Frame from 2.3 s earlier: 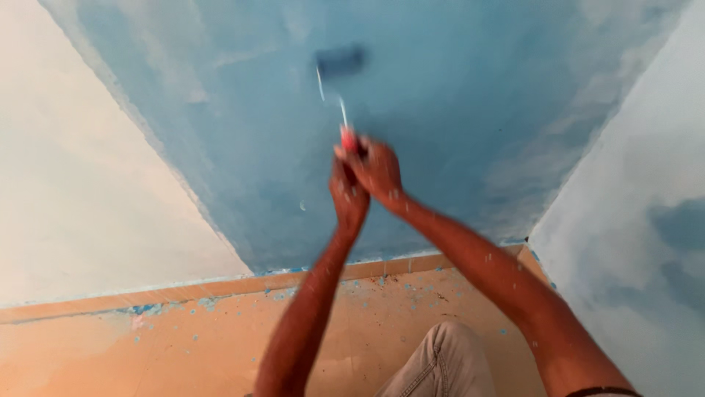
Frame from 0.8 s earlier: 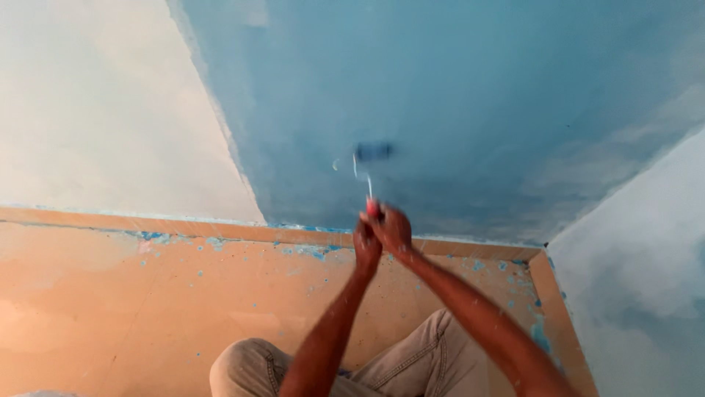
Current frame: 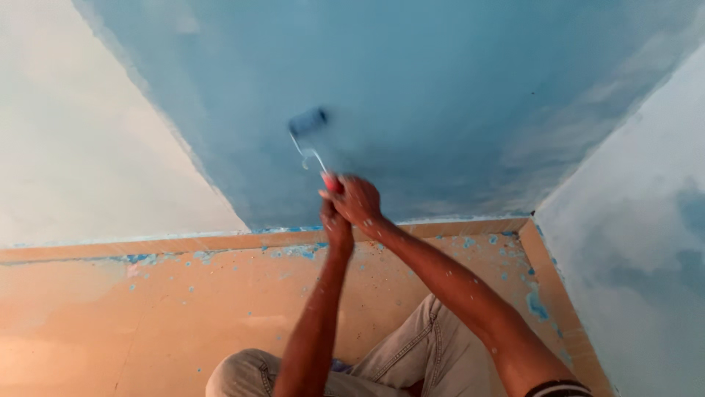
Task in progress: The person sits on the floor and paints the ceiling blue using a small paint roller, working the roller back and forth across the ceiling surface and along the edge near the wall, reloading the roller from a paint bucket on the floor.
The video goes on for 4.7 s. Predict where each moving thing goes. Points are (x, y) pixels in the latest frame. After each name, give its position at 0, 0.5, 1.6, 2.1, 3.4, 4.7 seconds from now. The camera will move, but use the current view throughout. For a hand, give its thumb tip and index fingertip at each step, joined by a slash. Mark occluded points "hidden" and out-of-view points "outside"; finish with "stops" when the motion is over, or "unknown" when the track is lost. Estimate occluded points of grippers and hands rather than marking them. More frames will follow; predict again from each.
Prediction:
small paint roller with red handle: (313, 152) (374, 250) (345, 259) (325, 260) (279, 241) (397, 231)
left hand: (343, 193)/(341, 180) (383, 284)/(386, 275) (331, 302)/(332, 286) (322, 301)/(325, 292) (255, 278)/(256, 256) (367, 263)/(368, 242)
right hand: (319, 191)/(336, 187) (363, 278)/(370, 278) (329, 292)/(329, 294) (316, 292)/(320, 293) (261, 263)/(254, 264) (375, 250)/(369, 248)

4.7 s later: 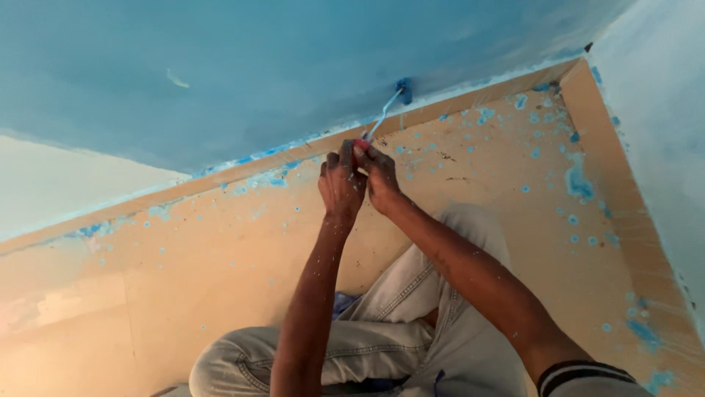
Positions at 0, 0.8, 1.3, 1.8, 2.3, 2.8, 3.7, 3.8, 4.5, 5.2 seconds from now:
small paint roller with red handle: (383, 115) (355, 133) (380, 126) (263, 166) (321, 133) (345, 118) (351, 111) (307, 127) (343, 109) (357, 103)
left hand: (352, 167)/(347, 141) (332, 184)/(325, 163) (356, 182)/(348, 153) (260, 215)/(248, 197) (302, 187)/(295, 166) (321, 177)/(311, 151) (327, 170)/(322, 151) (286, 186)/(284, 161) (316, 167)/(313, 147) (326, 161)/(326, 138)
right hand: (358, 148)/(353, 145) (332, 165)/(326, 164) (358, 156)/(353, 155) (247, 199)/(247, 200) (299, 170)/(297, 169) (320, 156)/(319, 155) (328, 150)/(326, 149) (286, 167)/(282, 174) (317, 149)/(315, 152) (326, 145)/(325, 143)

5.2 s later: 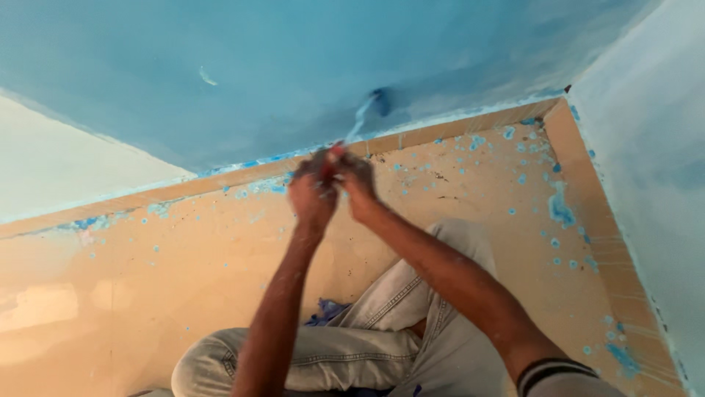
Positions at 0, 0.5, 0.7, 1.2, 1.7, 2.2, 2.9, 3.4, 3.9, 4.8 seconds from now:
small paint roller with red handle: (360, 121) (354, 111) (377, 102) (322, 113) (259, 124) (421, 76) (468, 70) (387, 103) (342, 127) (362, 146)
left hand: (327, 172)/(329, 150) (318, 162)/(328, 141) (340, 154)/(343, 132) (290, 171)/(304, 142) (228, 175)/(238, 155) (369, 131)/(374, 105) (418, 122)/(420, 100) (357, 149)/(371, 128) (325, 183)/(323, 159) (378, 191)/(377, 179)
right hand: (329, 157)/(328, 157) (324, 150)/(319, 153) (346, 139)/(341, 144) (294, 152)/(289, 155) (232, 166)/(230, 171) (378, 114)/(370, 119) (430, 106)/(419, 107) (354, 139)/(347, 148) (320, 164)/(318, 170) (358, 182)/(368, 175)

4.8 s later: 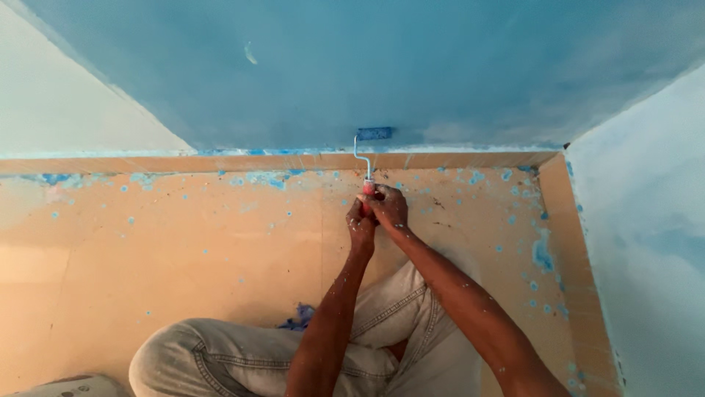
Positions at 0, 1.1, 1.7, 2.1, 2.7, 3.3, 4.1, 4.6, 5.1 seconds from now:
small paint roller with red handle: (367, 159) (366, 161) (375, 163) (348, 153) (331, 149) (289, 146) (305, 150) (232, 143) (247, 148)
left hand: (373, 206)/(374, 194) (375, 194)/(384, 187) (384, 194)/(394, 188) (375, 184)/(383, 176) (373, 178)/(377, 169) (331, 170)/(341, 157) (344, 175)/(348, 163) (293, 159)/(295, 152) (285, 175)/(294, 158)
right hand: (356, 193)/(367, 188) (368, 197)/(378, 188) (384, 199)/(392, 189) (370, 190)/(374, 176) (359, 185)/(354, 167) (326, 170)/(325, 160) (327, 174)/(335, 166) (263, 164)/(269, 157) (279, 170)/(281, 162)

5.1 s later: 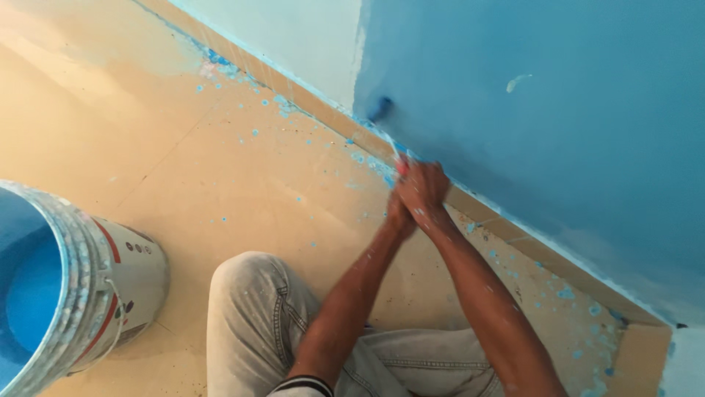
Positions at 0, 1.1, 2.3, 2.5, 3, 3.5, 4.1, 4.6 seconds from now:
small paint roller with red handle: (387, 137) (372, 142) (363, 84) (366, 56) (380, 28) (393, 3) outside outside
left hand: (401, 180)/(417, 170) (373, 177)/(380, 169) (356, 131)/(364, 129) (351, 124)/(358, 120) (357, 108)/(366, 105) (363, 93)/(372, 88) (368, 83)/(382, 71) (371, 72)/(386, 60)
right hand: (401, 174)/(406, 167) (355, 175)/(370, 176) (340, 125)/(357, 126) (339, 110)/(353, 112) (350, 89)/(364, 94) (358, 73)/(371, 77) (365, 52)/(380, 54) (371, 40)/(386, 44)

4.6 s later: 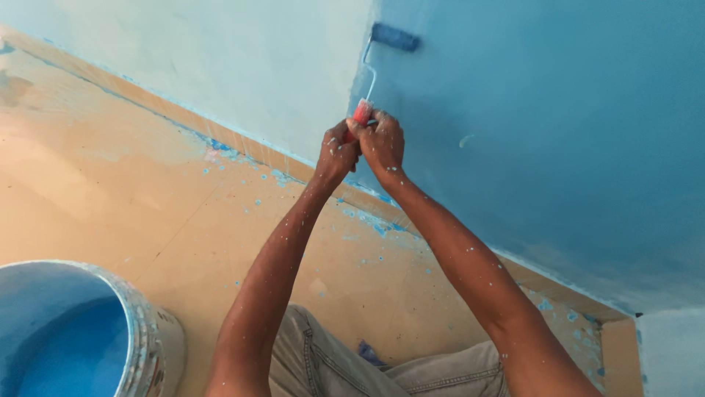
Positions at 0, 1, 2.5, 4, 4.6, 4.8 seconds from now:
small paint roller with red handle: (373, 72) (381, 49) outside outside (460, 24) outside
left hand: (354, 148)/(363, 138) (360, 135)/(372, 131) (383, 106)/(393, 99) (413, 75)/(422, 76) (469, 76)/(475, 75) (469, 62)/(476, 65)
right hand: (351, 126)/(361, 127) (358, 110)/(371, 109) (378, 71)/(392, 69) (404, 50)/(416, 48) (449, 89)/(464, 85) (455, 51)/(471, 47)

